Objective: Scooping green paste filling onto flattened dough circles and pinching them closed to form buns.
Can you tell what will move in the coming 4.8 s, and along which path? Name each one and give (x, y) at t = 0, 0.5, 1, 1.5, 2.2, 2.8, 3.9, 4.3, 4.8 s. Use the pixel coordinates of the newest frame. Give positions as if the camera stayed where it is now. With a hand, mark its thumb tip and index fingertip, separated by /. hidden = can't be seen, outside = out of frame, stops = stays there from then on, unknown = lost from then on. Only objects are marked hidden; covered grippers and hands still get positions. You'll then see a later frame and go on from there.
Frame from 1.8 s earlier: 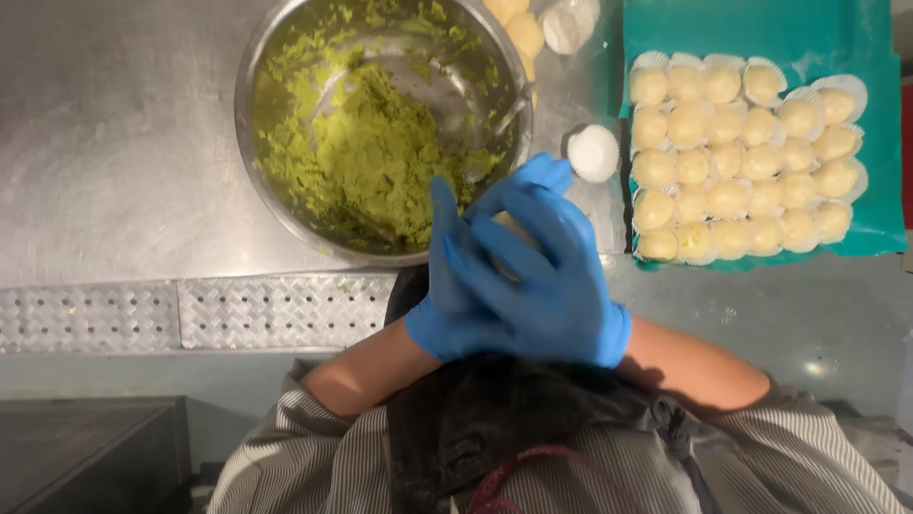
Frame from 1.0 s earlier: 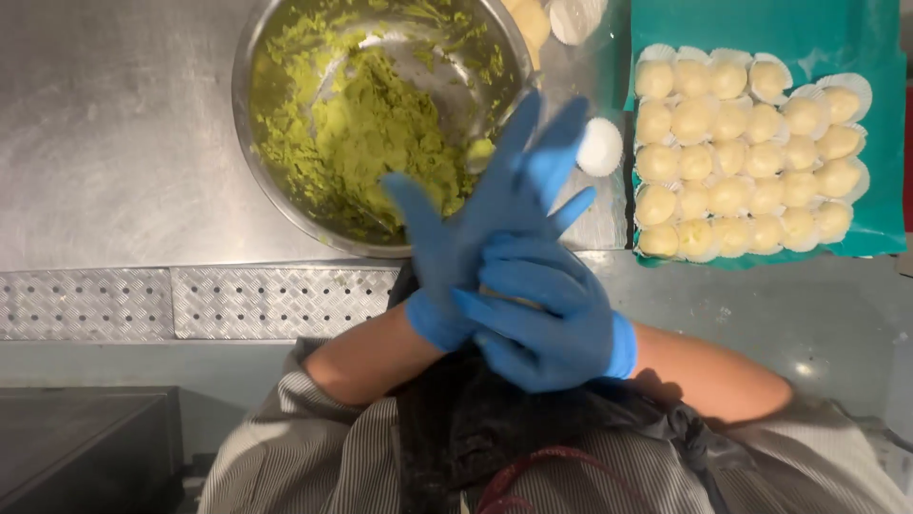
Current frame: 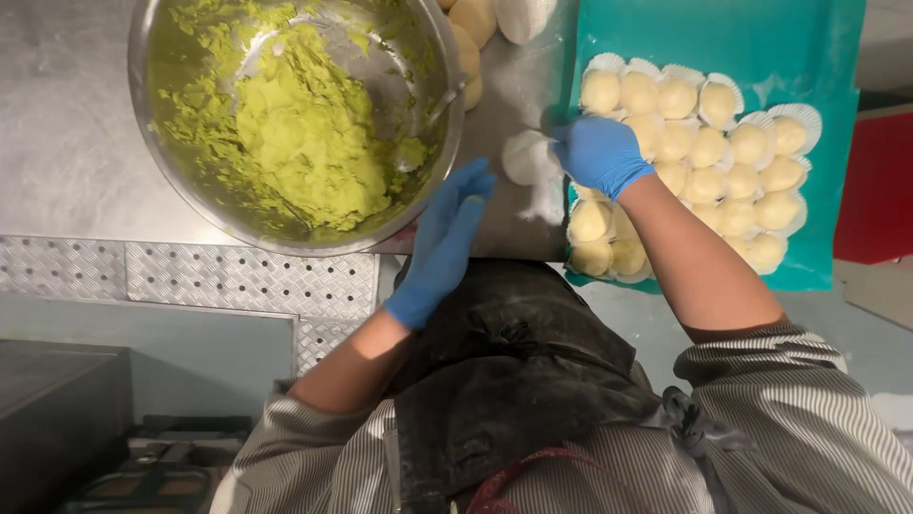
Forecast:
round pale dough bun: (586, 183) (672, 142) (674, 158) (798, 59) (791, 92) stops
white paper baking cup: (531, 154) (557, 151) (645, 156) (820, 38) (799, 74) stops
pale dough piece: hidden hidden hidden hidden hidden outside (494, 242) (460, 246) (465, 229)
left hand: (480, 204)/(481, 164) (535, 140)/(540, 110) (615, 132)/(651, 124) (734, 109)/(705, 57) (691, 182)/(702, 130) (550, 224)/(545, 181) (469, 255)/(478, 203) (425, 245)/(434, 210) (420, 240)/(409, 190)
right hand: (559, 145)/(565, 145) (667, 123)/(622, 113) (676, 175)/(691, 116) (808, 74)/(796, 38) outside outside (500, 240)/(519, 186) (469, 240)/(473, 186) (477, 214)/(477, 209)

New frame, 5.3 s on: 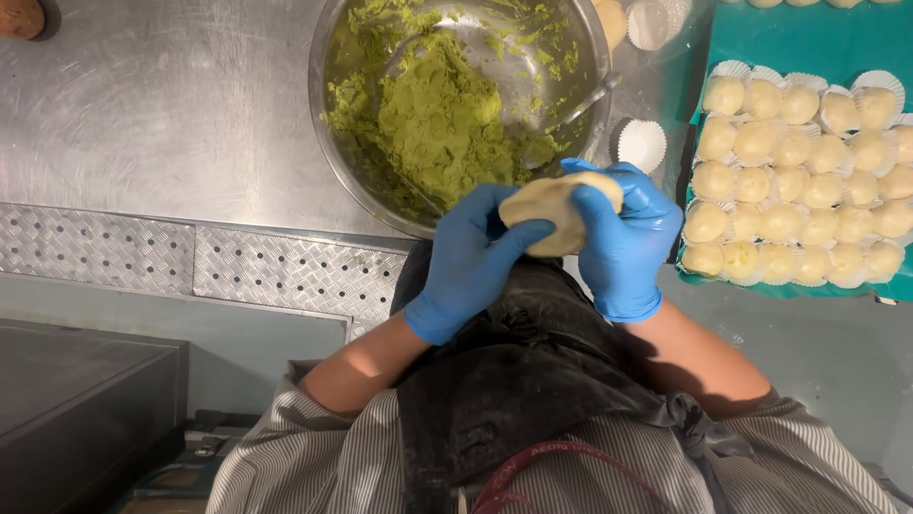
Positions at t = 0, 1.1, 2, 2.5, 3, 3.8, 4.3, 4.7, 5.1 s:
pale dough piece: (558, 211) (364, 209) (382, 218) (392, 219) (377, 218) (383, 210) (454, 171) (467, 173) (401, 176)
metal spoon: (573, 114) (561, 118) (530, 136) (512, 146) hidden hidden (470, 182) (479, 204) (537, 125)
left hand: (533, 214)/(530, 204) (326, 210)/(354, 179) (325, 211)/(369, 190) (340, 207)/(388, 184) (323, 201)/(379, 182) (326, 199)/(379, 178) (433, 181)/(427, 139) (449, 176)/(448, 134) (398, 177)/(389, 139)
right hand: (578, 183)/(582, 184) (591, 113)/(585, 107) (493, 186)/(508, 198) (544, 142)/(553, 142) (488, 121)/(504, 125) (487, 137)/(487, 145) (522, 196)/(510, 190) (531, 213)/(510, 194) (581, 165)/(570, 157)

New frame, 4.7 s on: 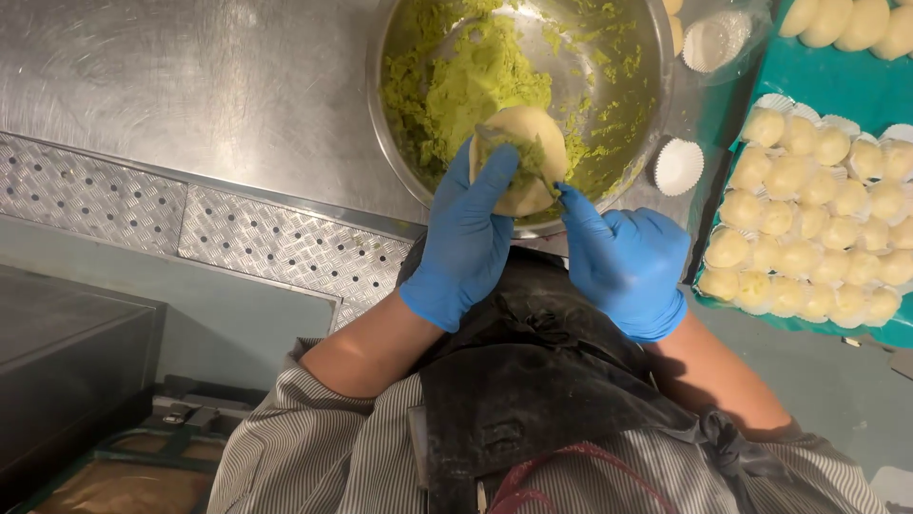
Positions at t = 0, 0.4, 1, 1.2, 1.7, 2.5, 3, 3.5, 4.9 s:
pale dough piece: (518, 158) (447, 155) (390, 165) (384, 166) (435, 160) (424, 169) (448, 173) (664, 246) (792, 291)
metal spoon: (551, 186) (621, 114) (699, 121) stops
left hand: (504, 159)/(500, 118) (447, 155)/(438, 116) (371, 160)/(382, 132) (349, 159)/(376, 131) (431, 165)/(433, 129) (404, 154)/(408, 131) (443, 178)/(449, 140) (677, 251)/(700, 211) (838, 270)/(826, 245)
right hand: (583, 204)/(565, 183) (635, 162)/(623, 154) (552, 110)/(557, 94) (530, 115)/(541, 98) (528, 126)/(531, 114) (550, 163)/(561, 141) (639, 207)/(646, 200) (684, 280)/(693, 266) (806, 299)/(821, 280)

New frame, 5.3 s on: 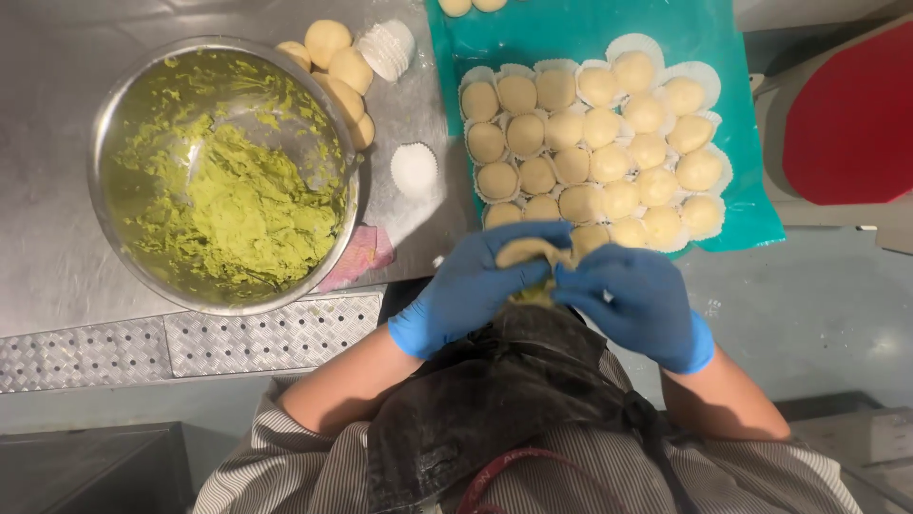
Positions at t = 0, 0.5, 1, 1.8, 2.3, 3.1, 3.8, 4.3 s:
pale dough piece: (534, 268) (542, 251) (546, 278) (546, 268) (544, 279) (519, 263) (521, 296) (527, 285)
left hand: (546, 260)/(562, 226) (543, 253)/(564, 212) (545, 280)/(558, 258) (534, 252)/(557, 211) (538, 268)/(571, 243) (501, 267)/(545, 203) (489, 187)/(595, 221) (501, 190)/(598, 237)
right hand: (560, 285)/(561, 272) (565, 254)/(582, 245) (551, 289)/(553, 236) (559, 273)/(569, 240) (539, 296)/(563, 274) (527, 284)/(542, 253) (527, 294)/(539, 287) (529, 294)/(538, 280)

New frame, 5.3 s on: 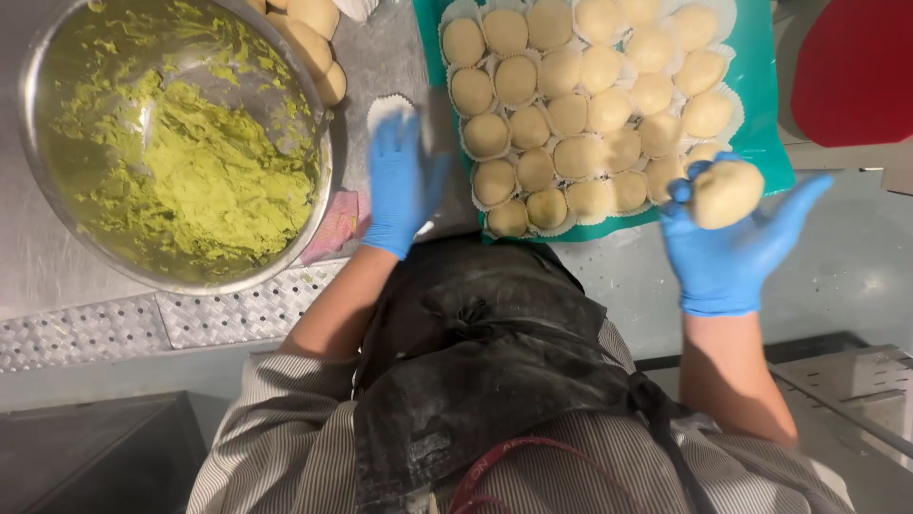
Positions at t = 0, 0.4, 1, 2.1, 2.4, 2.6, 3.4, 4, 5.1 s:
pale dough piece: (725, 193) (757, 226) hidden hidden hidden hidden hidden hidden (540, 185)
white paper baking cup: (391, 117) (383, 130) (372, 118) (371, 131) (369, 134) (370, 132) (384, 124) (362, 125) (432, 127)
left hand: (451, 158)/(438, 134) (392, 150)/(392, 147) (382, 122)/(362, 123) (378, 148)/(373, 159) (379, 149)/(376, 166) (378, 154)/(375, 168) (379, 164)/(377, 157) (374, 167)/(371, 164) (463, 183)/(465, 180)
right hand: (826, 174)/(742, 186) (818, 196)/(763, 201) (556, 235)/(529, 209) (570, 211)/(551, 162) (501, 216)/(475, 181) (504, 173)/(471, 128) (639, 104)/(636, 42) (489, 126)/(467, 78) (525, 150)/(514, 149)

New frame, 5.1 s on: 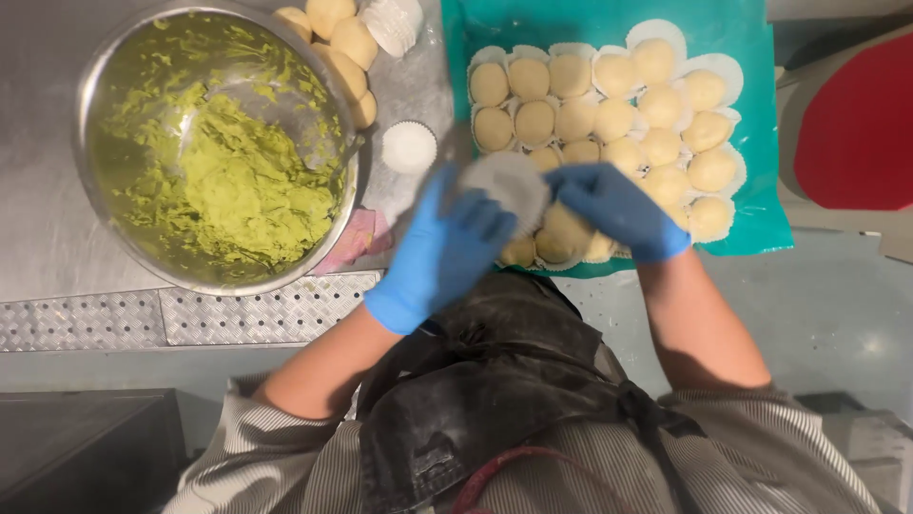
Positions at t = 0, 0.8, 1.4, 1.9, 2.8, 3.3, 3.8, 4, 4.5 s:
pale dough piece: (566, 226) (469, 221) (515, 171) (568, 210) (536, 205) (527, 222) (525, 212) (540, 188) (696, 14)
white paper baking cup: (504, 193) (422, 210) (440, 213) stops
white paper baking cup: (408, 147) (408, 147) (408, 147) (442, 164) (503, 209) (521, 225) (525, 212) (540, 187) (688, 16)
left hand: (496, 222)/(498, 220) (416, 199)/(395, 184) (391, 183)/(397, 145) (427, 184)/(418, 184) (479, 209)/(518, 198) (491, 214)/(528, 199) (501, 202)/(515, 181) (536, 185)/(520, 155) (514, 193)/(512, 155)
right hand: (555, 193)/(542, 190) (442, 192)/(446, 198) (520, 165)/(507, 144) (578, 186)/(560, 166) (506, 235)/(546, 173) (510, 264)/(522, 184) (524, 253)/(535, 197) (555, 207)/(593, 130) (713, 8)/(716, 1)

